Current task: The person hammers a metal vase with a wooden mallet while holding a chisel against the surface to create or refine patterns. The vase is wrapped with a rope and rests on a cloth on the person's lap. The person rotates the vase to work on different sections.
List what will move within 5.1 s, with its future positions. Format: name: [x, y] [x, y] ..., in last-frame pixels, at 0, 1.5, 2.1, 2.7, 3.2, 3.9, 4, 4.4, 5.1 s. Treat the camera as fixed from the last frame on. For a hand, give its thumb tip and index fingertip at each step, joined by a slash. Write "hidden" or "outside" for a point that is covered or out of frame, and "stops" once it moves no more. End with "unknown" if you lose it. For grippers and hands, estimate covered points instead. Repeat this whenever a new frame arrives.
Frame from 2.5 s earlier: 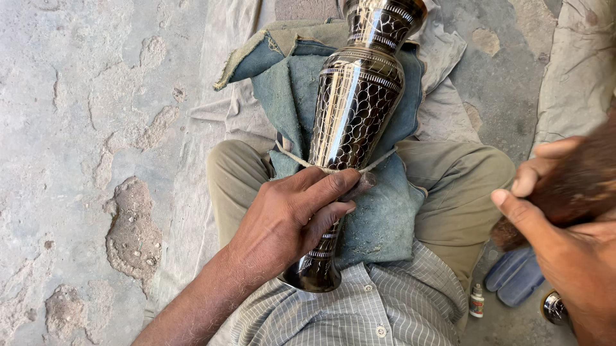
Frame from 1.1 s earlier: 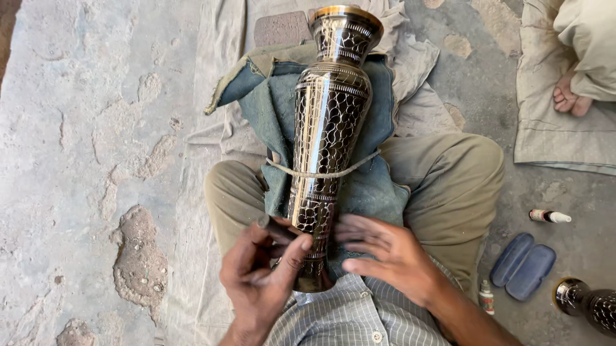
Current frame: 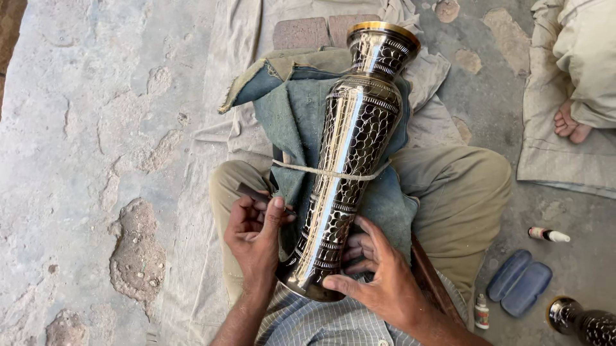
engraved metal vase: [346, 161] [326, 199] [340, 189] stops
wooden mallet: [435, 284] [422, 259] [590, 228] [610, 63] [467, 74] [460, 78] [457, 79] [494, 92] [526, 102]
small metal chisel: [258, 197] [284, 242] [354, 76] [376, 88] [383, 89] [383, 90] [388, 84] [389, 87] [400, 83]
left hand: [275, 198]/[270, 197] [310, 266]/[284, 218] [368, 106]/[350, 95] [381, 110]/[377, 73] [383, 112]/[383, 79] [388, 106]/[391, 72] [390, 106]/[394, 70] [389, 107]/[391, 72] [389, 109]/[396, 71]
right hand: [329, 282]/[352, 215] [423, 282]/[426, 237] [492, 262]/[527, 231] [523, 162]/[541, 126] [536, 111]/[530, 59] [519, 89]/[525, 53] [531, 107]/[529, 72] [543, 101]/[553, 77] [585, 125]/[582, 92]

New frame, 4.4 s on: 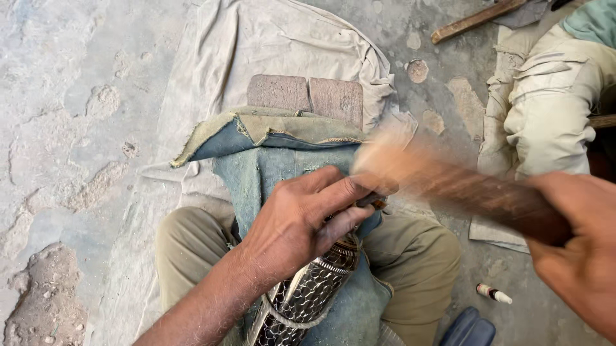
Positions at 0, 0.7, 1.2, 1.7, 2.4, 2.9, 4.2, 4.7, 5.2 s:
wooden mallet: [467, 192] [490, 195] [516, 201] [522, 199] outside [539, 201] [459, 234] [438, 227] [317, 172]
small metal chisel: [371, 197] [382, 195] [386, 197] [376, 188] [378, 187] [366, 195] [373, 204] [375, 223] [271, 180]
left hand: [368, 217]/[374, 183] [369, 219]/[380, 182] [370, 219]/[383, 183] [368, 217]/[370, 179] [368, 215]/[373, 183] [364, 223]/[363, 187] [366, 224]/[374, 194] [361, 226]/[370, 206] [294, 167]/[283, 150]
right hand: [512, 214]/[523, 193] [542, 232]/[540, 199] [555, 243]/[553, 215] [542, 241]/[551, 214] [553, 226]/[556, 193] [490, 256]/[503, 216] [487, 280]/[506, 215] [455, 272]/[473, 217] [344, 197]/[358, 174]

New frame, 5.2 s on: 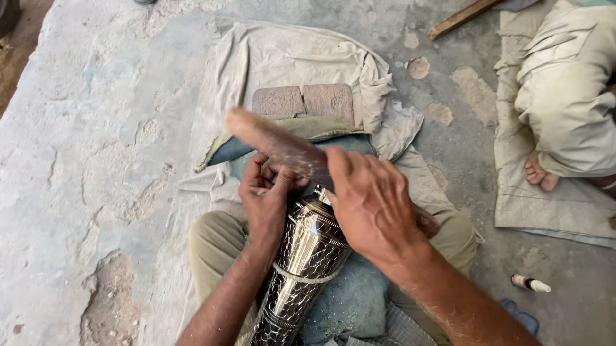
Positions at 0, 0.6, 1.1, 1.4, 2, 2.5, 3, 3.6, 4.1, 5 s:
wooden mallet: [310, 161] [551, 141] [448, 85] [430, 117] [439, 126] [441, 135] [536, 76] [581, 76] [592, 115] [486, 93]
small metal chisel: [272, 173] [331, 157] [334, 156] [334, 156] [337, 156] [338, 159] [333, 155] [336, 155] [337, 161] [345, 164]
left hand: [290, 159]/[281, 147] [340, 182]/[330, 146] [342, 183]/[331, 146] [343, 183]/[330, 149] [342, 183]/[334, 145] [341, 185]/[337, 150] [342, 183]/[336, 148] [342, 183]/[338, 146] [342, 184]/[331, 158] [350, 188]/[343, 157]
right hand: [338, 181]/[345, 159] [472, 198]/[485, 148] [500, 127]/[481, 95] [478, 133]/[463, 101] [508, 144]/[484, 113] [515, 165]/[495, 124] [515, 150]/[525, 136] [515, 150]/[503, 116] [516, 165]/[526, 150] [505, 162]/[494, 123]

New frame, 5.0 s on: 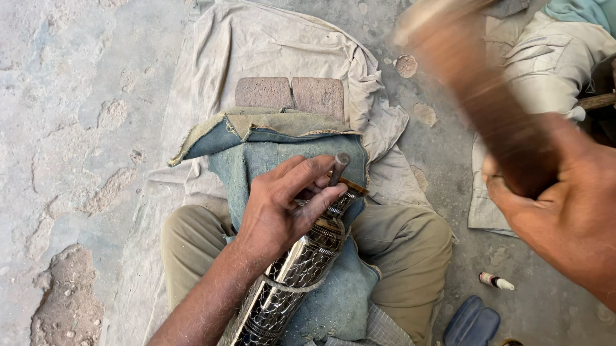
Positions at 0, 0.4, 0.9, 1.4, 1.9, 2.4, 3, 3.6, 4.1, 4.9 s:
wooden mallet: [486, 106] [435, 169] [439, 165] [442, 164] [445, 174] [582, 131] [443, 186] [485, 196] [445, 211] [465, 192]
small metal chisel: [338, 169] [338, 176] [344, 174] [346, 176] [348, 180] [339, 169] [343, 177] [345, 183] [348, 193] [365, 189]
left hand: [341, 195]/[335, 162] [342, 195]/[337, 162] [344, 197]/[340, 163] [342, 199]/[346, 165] [344, 202]/[350, 170] [344, 195]/[336, 163] [343, 198]/[341, 166] [350, 204]/[343, 178] [351, 210]/[350, 187] [358, 207]/[367, 179]
right hand: [498, 177]/[492, 138] [495, 184]/[495, 150] [502, 187]/[500, 152] [505, 203]/[502, 162] [503, 210]/[503, 170] [505, 192]/[519, 167] [495, 217]/[510, 173] [505, 238]/[519, 192] [493, 236]/[509, 195] [485, 228]/[502, 198]

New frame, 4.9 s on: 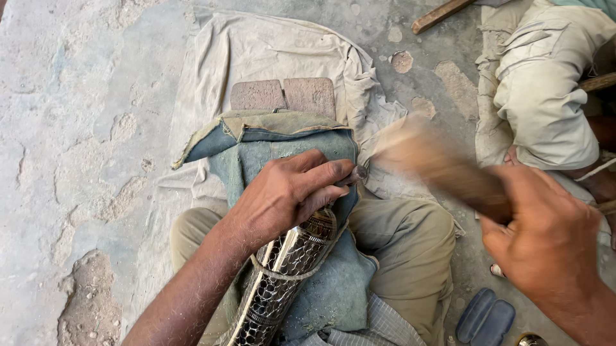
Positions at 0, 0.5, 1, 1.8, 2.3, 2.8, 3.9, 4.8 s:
wooden mallet: [448, 173] [443, 182] [526, 174] [387, 312] [387, 329] [531, 180] [398, 105] [440, 163]
small metal chisel: [351, 177] [357, 178] [358, 181] [230, 254] [282, 183] [323, 171] [334, 169] [339, 170]
left hand: [345, 194]/[353, 167] [345, 196]/[357, 168] [347, 197]/[360, 170] [248, 263]/[241, 242] [297, 211]/[290, 176] [330, 192]/[323, 162] [332, 193]/[333, 162] [334, 191]/[339, 159]
right hand: [477, 211]/[491, 179] [466, 212]/[481, 183] [469, 216]/[482, 190] [330, 175]/[333, 165] [371, 279]/[365, 261] [464, 235]/[485, 190] [421, 177]/[429, 138] [478, 206]/[485, 172]

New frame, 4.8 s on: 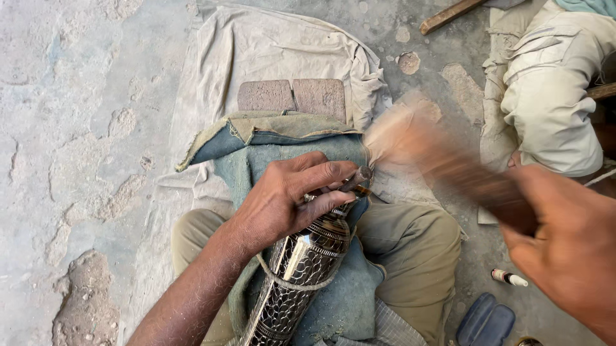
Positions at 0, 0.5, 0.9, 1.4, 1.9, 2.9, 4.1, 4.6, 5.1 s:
wooden mallet: [457, 173] [446, 189] [576, 148] [452, 193] [512, 200] [443, 234] [435, 240] [477, 228] [516, 227]
small metal chisel: [355, 180] [354, 184] [361, 184] [358, 189] [375, 190] [382, 199] [379, 199] [385, 198] [387, 199]
left hand: [350, 201]/[356, 168] [350, 203]/[356, 171] [351, 205]/[364, 171] [349, 206]/[364, 177] [365, 211]/[376, 182] [367, 214]/[382, 188] stops
right hand: [495, 218]/[504, 184] [495, 222]/[503, 182] [496, 214]/[512, 193] [496, 215]/[505, 191] [470, 248]/[481, 213] [430, 279]/[452, 256] [429, 273]/[446, 254] [434, 270]/[450, 253] [439, 268]/[457, 253]

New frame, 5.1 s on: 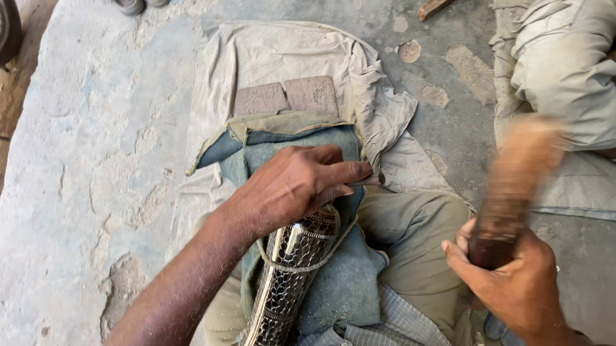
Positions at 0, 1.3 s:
wooden mallet: [510, 197] [380, 335]
small metal chisel: [371, 180] [223, 254]
left hand: [354, 195]/[369, 170] [243, 271]/[233, 257]
right hand: [441, 248]/[458, 232] [350, 157]/[352, 172]

